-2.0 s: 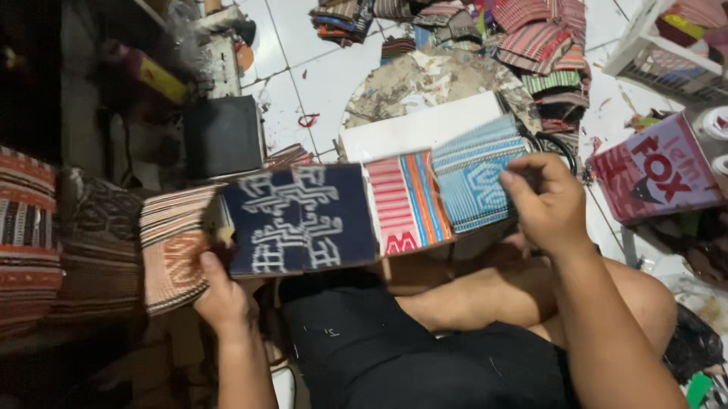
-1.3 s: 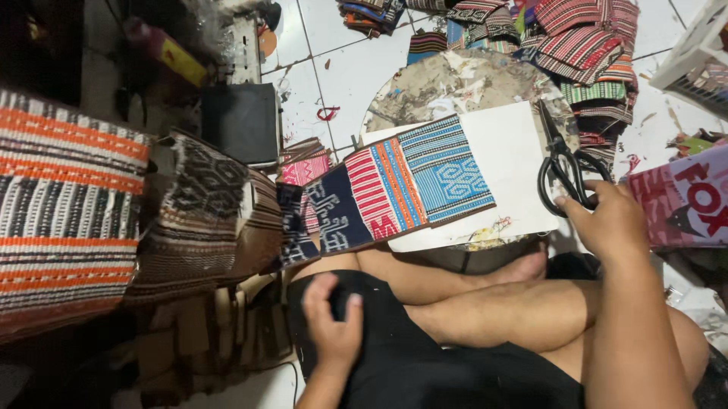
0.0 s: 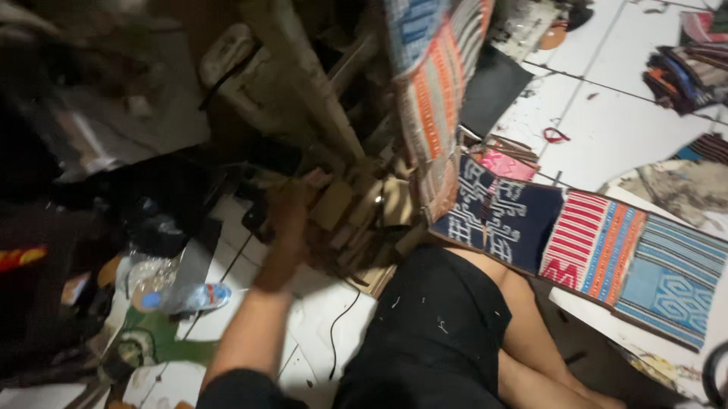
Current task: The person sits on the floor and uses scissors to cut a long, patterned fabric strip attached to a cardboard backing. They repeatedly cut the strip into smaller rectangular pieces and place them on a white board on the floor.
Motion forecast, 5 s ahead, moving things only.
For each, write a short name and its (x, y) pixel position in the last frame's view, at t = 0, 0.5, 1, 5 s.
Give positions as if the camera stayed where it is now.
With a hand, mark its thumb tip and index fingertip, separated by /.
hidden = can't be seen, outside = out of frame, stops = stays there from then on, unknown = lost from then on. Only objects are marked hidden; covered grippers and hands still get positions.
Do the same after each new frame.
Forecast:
black scissors: (717, 369) (706, 338) (721, 337) outside
left hand: (298, 191)/(320, 172) outside (490, 16)/outside (506, 294)/(500, 283)

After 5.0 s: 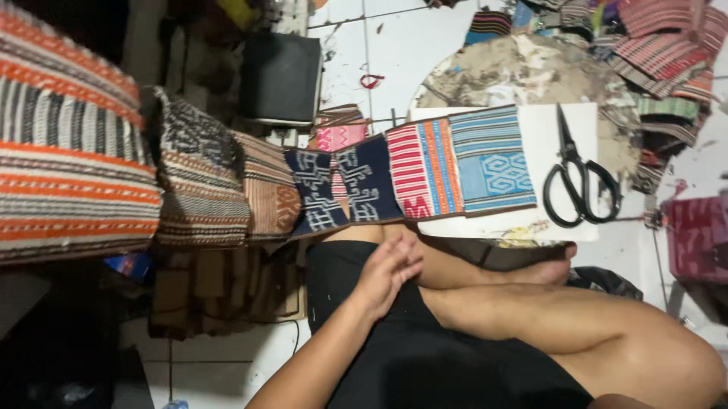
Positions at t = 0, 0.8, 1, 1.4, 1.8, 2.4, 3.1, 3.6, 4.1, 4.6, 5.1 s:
black scissors: (573, 170) (578, 181) (565, 217) (477, 314) (472, 297) (475, 301) (498, 264) (501, 224) (505, 214) (543, 229) (588, 233)
long patchwork fabric strip: (259, 187) (269, 204) (270, 193) (284, 196) (287, 193) (286, 198) (283, 194) (280, 186) (290, 196) (317, 232) (318, 236)
left hand: (405, 246)/(402, 235) (418, 227)/(421, 246) (424, 212)/(424, 220) (438, 224)/(438, 224) (441, 232)/(438, 230) (450, 234)/(444, 235) (433, 257)/(443, 258) (443, 271)/(452, 265) (441, 265)/(455, 262) (431, 263)/(443, 259) (454, 261)/(457, 260)
right hand: (371, 358)/(405, 333) (576, 222)/(598, 218) (566, 253)/(577, 260) (475, 336)/(454, 328) (461, 307)/(449, 300) (458, 304)/(451, 306) (491, 255)/(468, 282) (486, 221)/(472, 252) (491, 216)/(478, 249) (504, 253)/(516, 239) (560, 248)/(575, 247)

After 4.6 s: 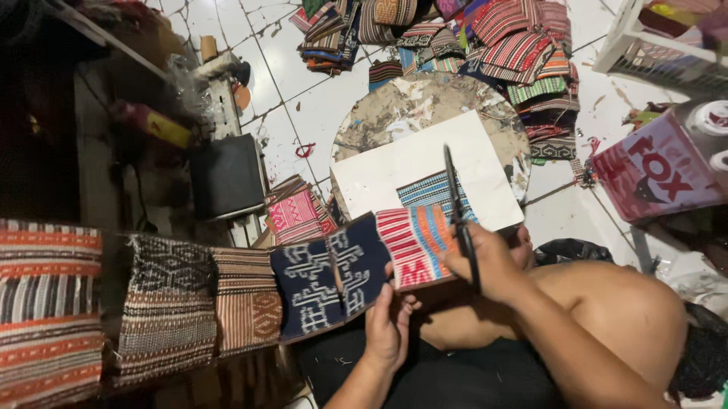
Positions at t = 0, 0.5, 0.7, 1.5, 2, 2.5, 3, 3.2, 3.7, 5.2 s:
black scissors: (460, 222) (500, 210) (510, 285) (449, 325) (452, 323) (438, 280) (415, 248) (413, 247) (416, 238) (461, 316)
long patchwork fabric strip: (241, 295) (257, 288) (254, 285) (256, 288) (257, 291) (221, 300) (202, 297) (203, 296) (198, 298) (224, 286)
left hand: (386, 286)/(398, 279) (408, 277)/(413, 275) (411, 278)/(410, 271) (412, 282)/(407, 272) (410, 283)/(407, 275) (391, 289)/(398, 291) (393, 300)/(394, 293) (397, 298)/(396, 290) (405, 294)/(405, 288) (389, 274)/(399, 274)
right hand: (440, 254)/(447, 238) (484, 233)/(500, 226) (486, 295)/(487, 284) (443, 338)/(437, 335) (442, 338)/(441, 339) (427, 278)/(432, 312) (403, 249)/(413, 276) (400, 251)/(422, 280) (408, 241)/(424, 266) (463, 340)/(452, 337)

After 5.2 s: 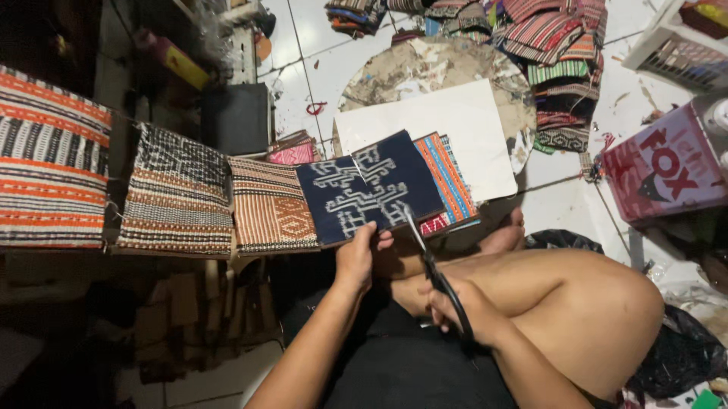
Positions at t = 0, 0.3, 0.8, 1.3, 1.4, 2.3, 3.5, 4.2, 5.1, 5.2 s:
black scissors: (435, 274) (423, 294) (419, 281) (421, 282) (423, 279) (385, 220) (401, 192) (452, 179) (502, 155) (508, 161)
long patchwork fabric strip: (210, 204) (219, 206) (214, 207) (215, 206) (214, 205) (164, 203) (156, 186) (100, 129) (168, 160) (186, 167)
left hand: (373, 226)/(383, 228) (377, 226)/(372, 225) (378, 231)/(377, 224) (375, 234)/(378, 233) (373, 235)/(376, 236) (363, 256)/(368, 259) (388, 254)/(395, 266) (159, 258)/(192, 221) (136, 218)/(157, 216) (170, 193)/(204, 225)
right hand: (430, 294)/(422, 294) (421, 310)/(414, 317) (411, 304)/(410, 301) (412, 300)/(412, 301) (417, 296)/(412, 297) (366, 201)/(370, 237) (375, 217)/(389, 204) (422, 208)/(434, 192) (459, 184)/(470, 170) (464, 182)/(475, 169)

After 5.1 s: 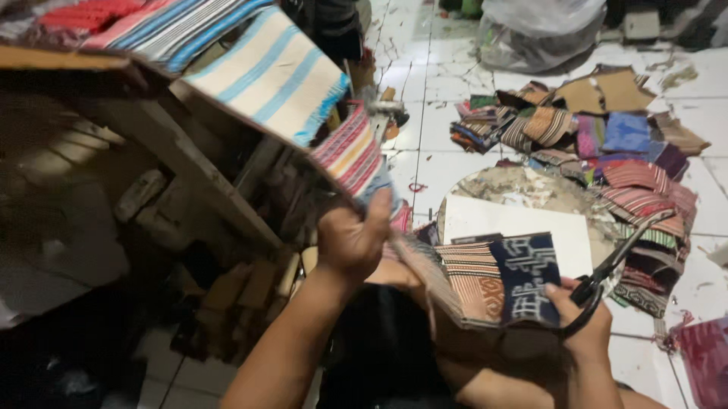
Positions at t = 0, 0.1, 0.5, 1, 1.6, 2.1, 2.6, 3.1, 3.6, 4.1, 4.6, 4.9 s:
black scissors: (597, 281) (602, 287) (583, 289) (570, 304) (480, 378) (477, 381) (477, 378) (481, 366) (485, 321) (483, 278) (497, 267) (504, 265)
long patchwork fabric strip: (358, 176) (362, 186) (342, 209) (344, 220) (345, 223) (345, 224) (346, 224) (344, 223) (332, 213) (322, 205) (330, 207) (339, 210)
left hand: (378, 195)/(373, 202) (382, 192)/(378, 224) (369, 248)/(349, 241) (459, 304)/(445, 314) (463, 309)/(456, 310) (468, 307)/(457, 304) (467, 307)/(457, 304) (459, 300)/(453, 305) (447, 294)/(444, 297) (435, 290)/(442, 296) (462, 300)/(454, 283) (468, 300)/(458, 282)
right hand: (550, 290)/(560, 283) (556, 289)/(566, 284) (540, 293)/(557, 287) (539, 306)/(558, 313) (476, 382)/(463, 404) (462, 380)/(459, 386) (463, 379)/(460, 381) (466, 377)/(465, 383) (482, 302)/(464, 337) (479, 275)/(468, 299) (491, 268)/(493, 297) (498, 267)/(497, 294)

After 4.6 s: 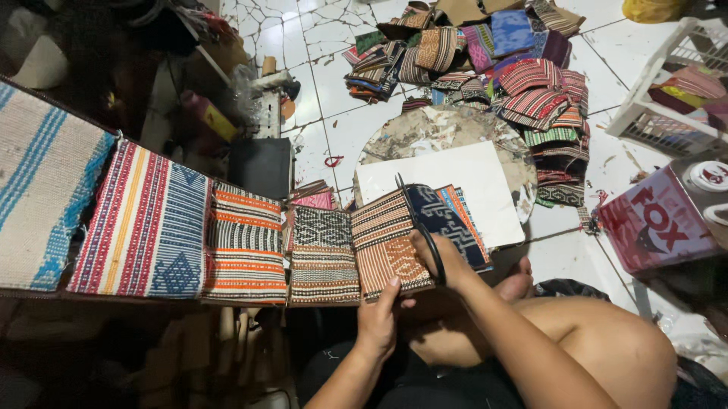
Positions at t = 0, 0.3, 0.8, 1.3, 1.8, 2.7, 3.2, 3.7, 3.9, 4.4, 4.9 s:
black scissors: (420, 228) (425, 225) (433, 221) (450, 216) (458, 210) (496, 195) (488, 196) (498, 197) (497, 196) (492, 205) (508, 249)
long patchwork fabric strip: (216, 241) (226, 241) (225, 238) (229, 235) (240, 206) (207, 163) (194, 196) (219, 220) (242, 200) (235, 258) (244, 256)
left hand: (394, 279)/(385, 261) (400, 276)/(388, 258) (409, 273)/(399, 255) (407, 271)/(400, 259) (379, 251)/(383, 270) outside outside/(16, 284) (197, 323)/(202, 369) (253, 273)/(247, 309) (310, 293)/(302, 292) (402, 278)/(396, 278)
right hand: (414, 233)/(427, 257) (418, 231)/(429, 254) (425, 227)/(436, 248) (427, 242)/(434, 234) (443, 238)/(450, 225) (477, 222)/(485, 210) (475, 225)/(483, 218) (483, 222)/(495, 219) (480, 217)/(492, 209) (474, 219)/(493, 220) (481, 265)/(501, 264)

